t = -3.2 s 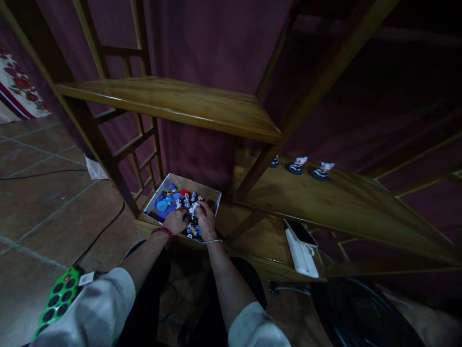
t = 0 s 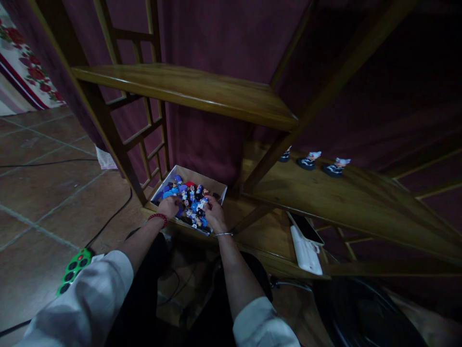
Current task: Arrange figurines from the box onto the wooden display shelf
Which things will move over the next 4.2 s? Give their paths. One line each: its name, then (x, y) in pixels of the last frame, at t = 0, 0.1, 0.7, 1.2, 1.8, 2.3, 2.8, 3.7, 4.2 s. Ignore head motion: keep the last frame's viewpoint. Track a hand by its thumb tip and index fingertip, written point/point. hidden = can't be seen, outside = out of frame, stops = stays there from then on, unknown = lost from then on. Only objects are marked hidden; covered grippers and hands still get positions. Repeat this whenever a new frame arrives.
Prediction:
round purple figurine base: hidden hidden (180, 210) (184, 205) (193, 203) (194, 201) (196, 199) (194, 204) (194, 205)
left hand: (177, 204)/(181, 203) (176, 205)/(179, 205) (179, 212)/(178, 206) (184, 207)/(186, 204) (192, 205)/(195, 199) (196, 202)/(196, 196) (194, 199)/(197, 195) stops

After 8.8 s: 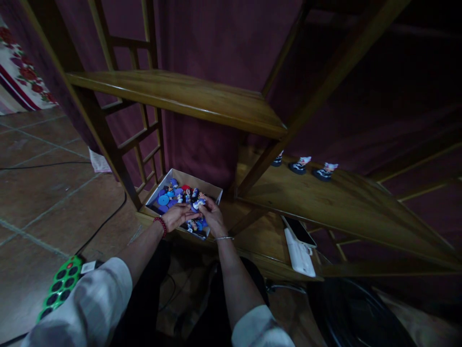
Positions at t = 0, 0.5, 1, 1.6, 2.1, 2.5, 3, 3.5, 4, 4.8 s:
small white and purple figurine: (199, 203) (199, 204) (199, 206) (198, 208) (198, 207) (197, 209) (194, 211) (193, 210) (190, 213) (196, 204)
right hand: (200, 206)/(200, 198) (200, 208)/(199, 199) (198, 210)/(196, 202) (197, 211)/(194, 205) (197, 210)/(195, 202) (196, 212)/(193, 207) (195, 215)/(193, 210) (193, 215)/(193, 210) (191, 215)/(190, 209) (194, 207)/(193, 201)

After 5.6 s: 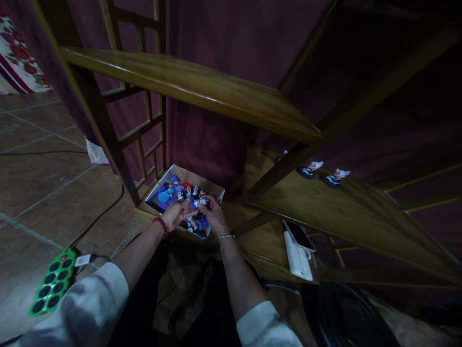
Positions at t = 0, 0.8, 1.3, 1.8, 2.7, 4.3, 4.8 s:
small white and purple figurine: (201, 201) (198, 203) (202, 205) (201, 207) (198, 208) (193, 210) (194, 206)
round purple figurine base: (193, 203) (189, 207) (193, 209) (193, 210) (192, 213) (189, 214) (188, 211)
right hand: (199, 204)/(201, 198) (194, 206)/(197, 200) (199, 207)/(201, 203) (198, 208)/(200, 203) (196, 212)/(195, 205) (192, 211)/(189, 205) (194, 210)/(192, 201)

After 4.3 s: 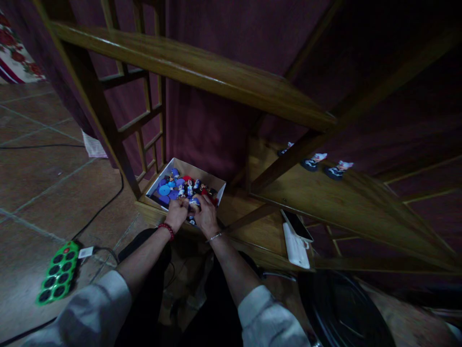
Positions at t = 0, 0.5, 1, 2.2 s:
round purple figurine base: (191, 206) (190, 204) (190, 200) (190, 197)
right hand: (194, 204)/(191, 198) (196, 202)/(193, 194) (196, 200)/(195, 193) (197, 199)/(198, 191)

